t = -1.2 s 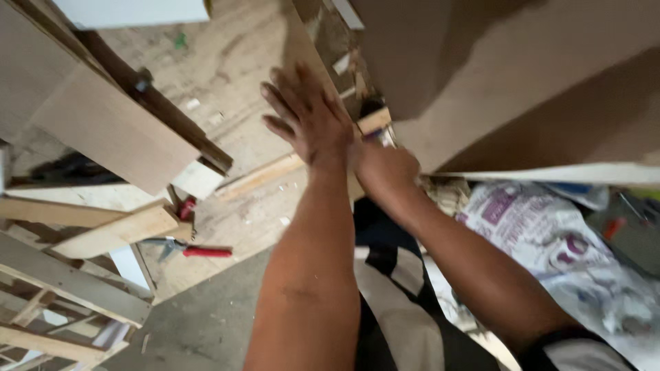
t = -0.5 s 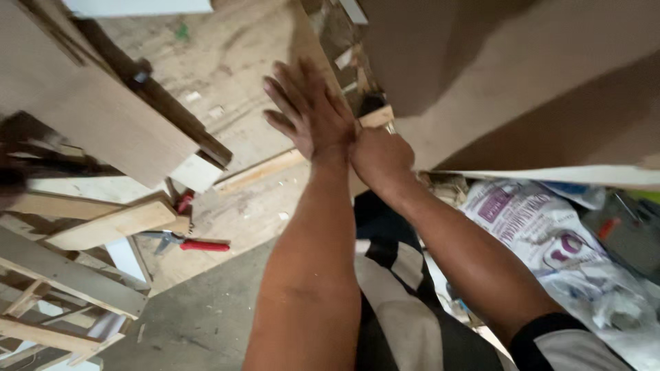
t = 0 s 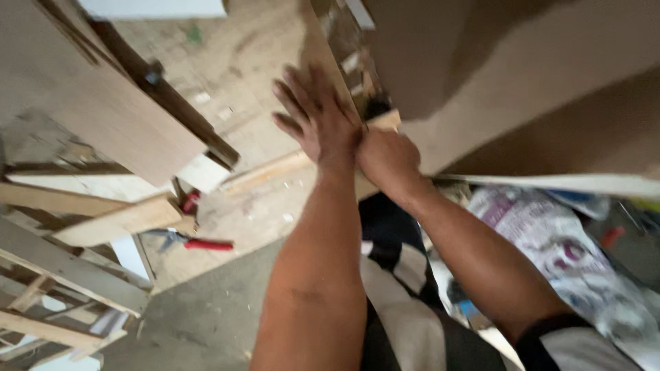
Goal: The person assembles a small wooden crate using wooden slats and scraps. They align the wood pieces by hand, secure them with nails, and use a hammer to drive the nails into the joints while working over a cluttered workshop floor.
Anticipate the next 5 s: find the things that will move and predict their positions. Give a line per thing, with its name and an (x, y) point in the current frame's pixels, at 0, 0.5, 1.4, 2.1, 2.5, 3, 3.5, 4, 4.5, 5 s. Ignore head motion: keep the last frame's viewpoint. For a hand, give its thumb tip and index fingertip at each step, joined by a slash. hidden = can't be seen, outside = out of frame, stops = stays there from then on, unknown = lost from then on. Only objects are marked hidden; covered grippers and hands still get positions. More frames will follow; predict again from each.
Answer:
thin hand saw blade: (363, 124) (363, 119) (358, 102) (363, 108) (354, 94) (359, 102) (351, 94) (357, 101) stops
left hand: (337, 92)/(311, 63) (338, 88)/(311, 58) (326, 57)/(295, 26) (328, 59)/(299, 26) (325, 62)/(293, 30) (331, 69)/(302, 34) (326, 64)/(295, 31) (324, 63)/(295, 30) (330, 63)/(300, 29) (326, 57)/(294, 20)
right hand: (369, 154)/(375, 161) (374, 139)/(380, 137) (364, 120)/(373, 128) (366, 122)/(375, 133) (358, 112)/(368, 119) (366, 123)/(372, 132) (362, 114)/(366, 125) (365, 126)/(371, 132) (366, 121)/(373, 132) (364, 119)/(367, 128)

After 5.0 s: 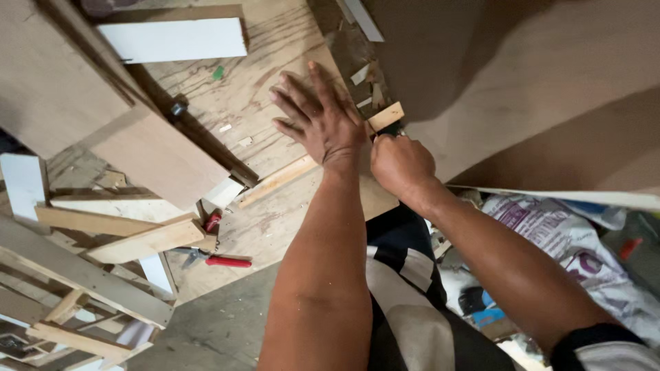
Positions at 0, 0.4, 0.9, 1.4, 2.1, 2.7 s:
right hand: (375, 145)/(378, 152) (376, 140)/(379, 130) (379, 156)/(373, 122) (383, 162)/(372, 126) (381, 164)/(378, 125) (389, 173)/(380, 130)

